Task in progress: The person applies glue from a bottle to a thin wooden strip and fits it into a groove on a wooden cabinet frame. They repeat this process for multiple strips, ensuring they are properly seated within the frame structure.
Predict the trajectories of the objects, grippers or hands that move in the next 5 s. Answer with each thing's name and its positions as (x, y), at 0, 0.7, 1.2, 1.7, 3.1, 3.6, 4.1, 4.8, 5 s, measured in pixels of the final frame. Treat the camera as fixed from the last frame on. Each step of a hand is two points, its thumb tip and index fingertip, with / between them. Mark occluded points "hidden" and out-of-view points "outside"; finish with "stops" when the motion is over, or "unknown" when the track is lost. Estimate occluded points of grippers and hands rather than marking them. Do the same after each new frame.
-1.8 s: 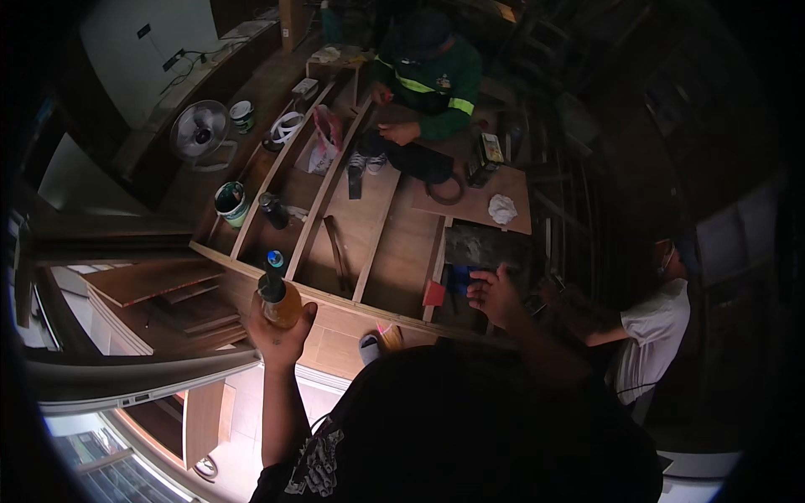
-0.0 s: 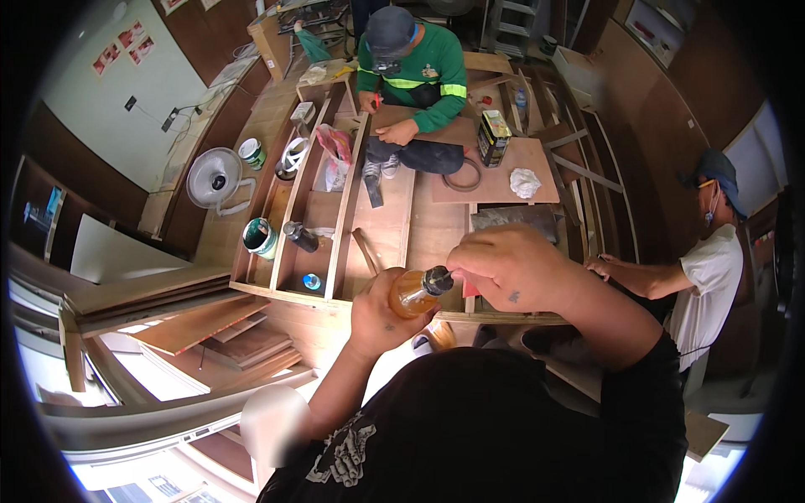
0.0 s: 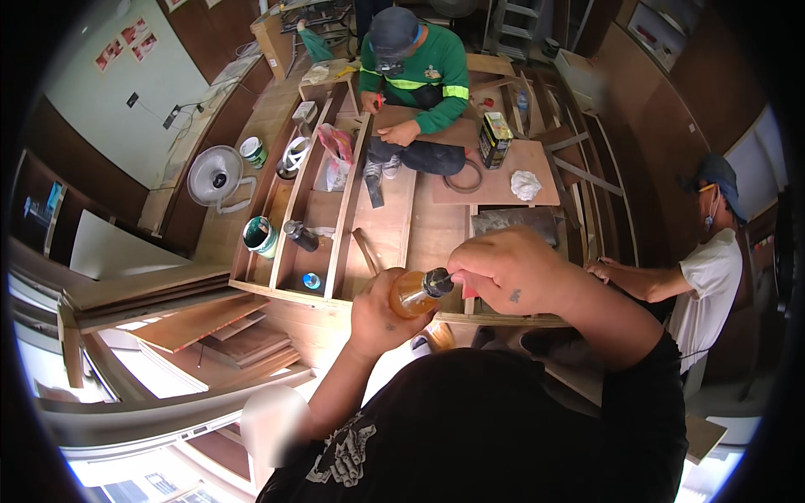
amber glue bottle with black cap: (416, 293) (429, 301) (418, 289) (423, 308) (386, 315) (386, 313) (387, 312) (390, 310) (413, 313)
thin metal nail: (453, 275) hidden hidden hidden (400, 314) (394, 315) (400, 311) (410, 305) (420, 309)
left hand: (435, 307)/(407, 273) (456, 332)/(453, 297) (432, 289)/(412, 268) (451, 334)/(440, 301) (408, 313)/(386, 287) (405, 314)/(384, 288) (404, 316)/(383, 290) (404, 314)/(385, 291) (422, 320)/(403, 296)
right hand: (460, 279)/(466, 273) (430, 275)/(457, 273) (421, 270)/(466, 274) (455, 296)/(457, 285) (415, 319)/(412, 313) (417, 323)/(413, 317) (418, 319)/(413, 316) (419, 310)/(411, 302) (421, 314)/(421, 308)

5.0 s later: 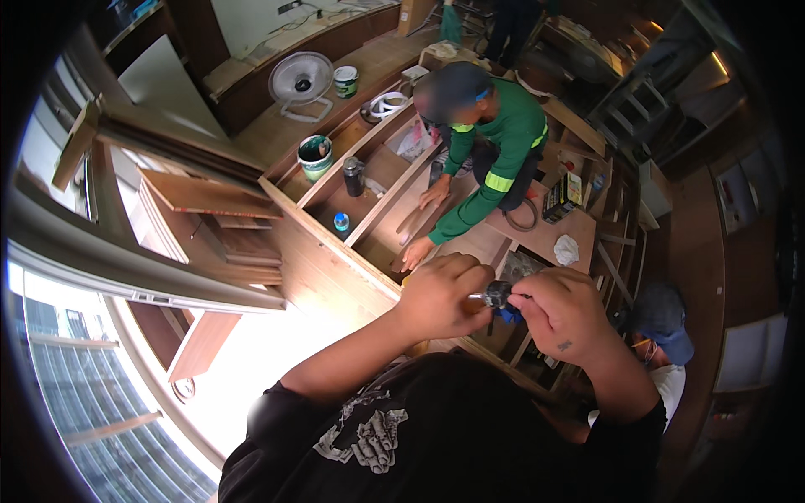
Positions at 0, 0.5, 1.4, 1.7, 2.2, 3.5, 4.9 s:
amber glue bottle with black cap: (484, 298) (494, 308) (462, 301) (458, 292) (465, 292) (460, 301) (449, 301)
thin metal nail: (518, 296) hidden hidden (554, 274) (494, 284) (488, 289) (473, 293)
left hand: (485, 309)/(488, 279) (492, 323)/(493, 299) (474, 317)/(472, 292) (470, 306)/(468, 280) (476, 306)/(476, 278) (473, 312)/(471, 286) (463, 311)/(462, 286)
right hand: (515, 300)/(521, 295) (523, 288)/(531, 299) (670, 209)/(658, 217) (543, 279)/(544, 274) (500, 289)/(502, 283) (504, 282)/(504, 282) (486, 294)/(485, 294)

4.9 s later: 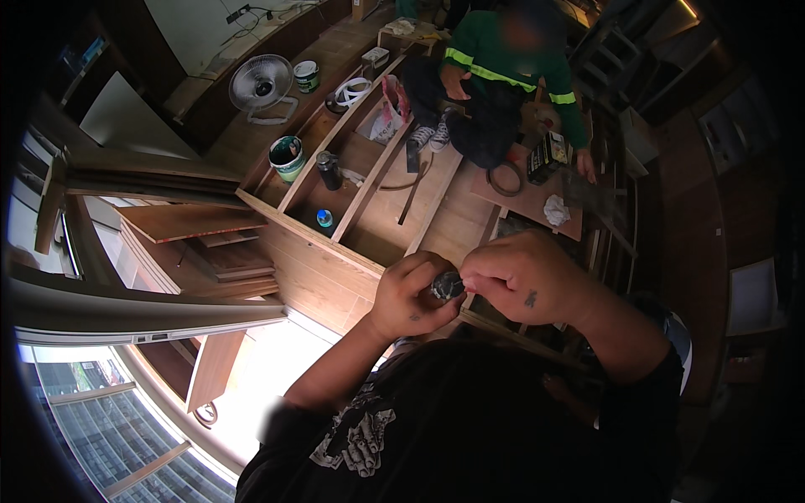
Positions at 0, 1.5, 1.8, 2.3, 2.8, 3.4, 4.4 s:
thin metal nail: (462, 280) (486, 254) (479, 250) (469, 244) (466, 245) hidden (476, 270)
right hand: (476, 280)/(475, 280) (489, 260)/(484, 252) (473, 260)/(465, 258) (464, 252)/(462, 254) (456, 255)/(459, 256) (450, 267)/(457, 264) (486, 264)/(483, 261)

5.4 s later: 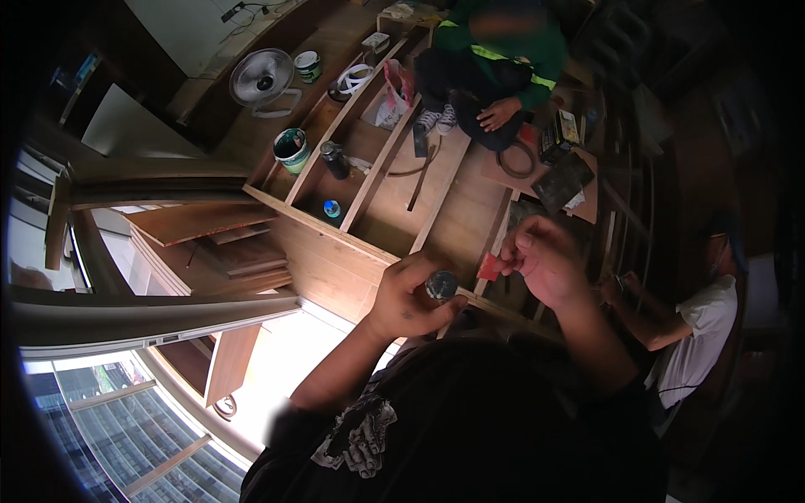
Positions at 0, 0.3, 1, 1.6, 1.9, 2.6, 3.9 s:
amber glue bottle with black cap: (438, 288) (410, 271) (393, 288) (428, 264) (401, 261) (343, 223) (422, 304)
left hand: (460, 298)/(452, 273) (444, 285)/(431, 269) (412, 287)/(408, 271) (446, 266)/(439, 250) (420, 261)/(414, 246) (356, 230)/(351, 212) (423, 190)/(413, 173)
right hand: (519, 239)/(517, 241) (528, 276)/(527, 279) (488, 297)/(489, 299) (493, 293)/(491, 300) (470, 246)/(462, 233) (421, 165)/(422, 179) (435, 311)/(414, 311)

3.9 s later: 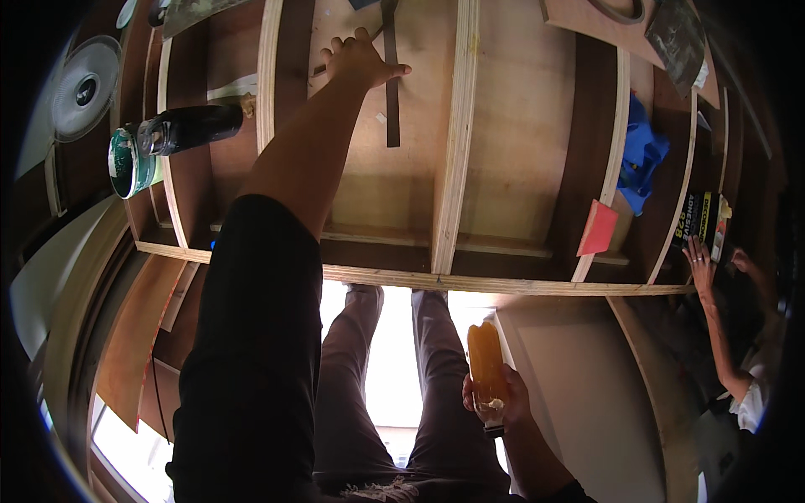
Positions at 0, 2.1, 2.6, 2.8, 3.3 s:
amber glue bottle with black cap: (487, 375) (372, 189) stops
long thin brown wooden strip: (391, 78) (166, 172) (197, 309) (228, 311) (264, 340)
shorter curved brown wooden strip: hidden (153, 167) (187, 299) (203, 285) (301, 342)
left hand: (400, 72)/(362, 45) (187, 190)/(180, 193) (214, 372)/(229, 363) (239, 371)/(256, 361) (220, 305)/(226, 296)
right hand: (509, 363)/(472, 366) (396, 137)/(416, 128) (267, 401)/(262, 375) (289, 401)/(285, 392) (358, 411)/(358, 410)

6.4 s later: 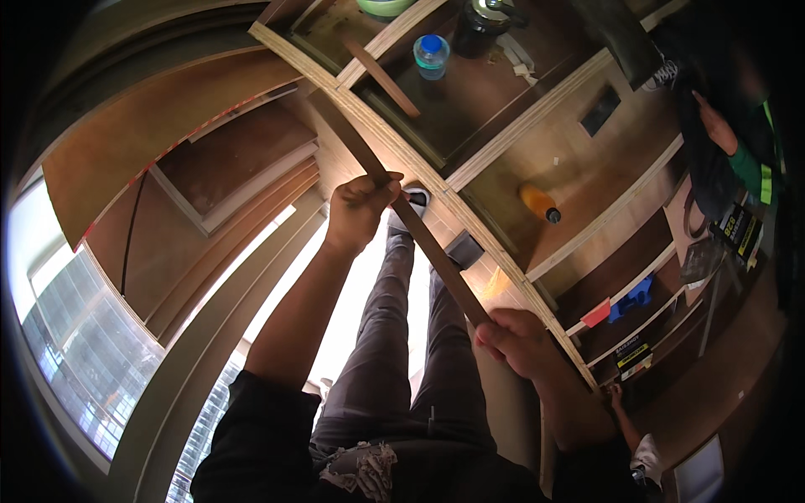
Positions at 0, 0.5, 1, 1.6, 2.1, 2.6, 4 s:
long thin brown wooden strip: (405, 211) (486, 299) (600, 280) (487, 217) (513, 285) (505, 305) (489, 158)
left hand: (394, 186)/(398, 180) (407, 192)/(409, 192) (459, 368)/(469, 362) (540, 279)/(553, 259) (458, 180)/(456, 167) (423, 163)/(418, 159) (461, 192)/(468, 170)
right hand: (477, 327)/(481, 345) (551, 396)/(554, 405) (685, 246)/(664, 235) (537, 332)/(532, 333) (559, 383)/(553, 390) (561, 399)/(555, 407) (559, 195)/(542, 188)

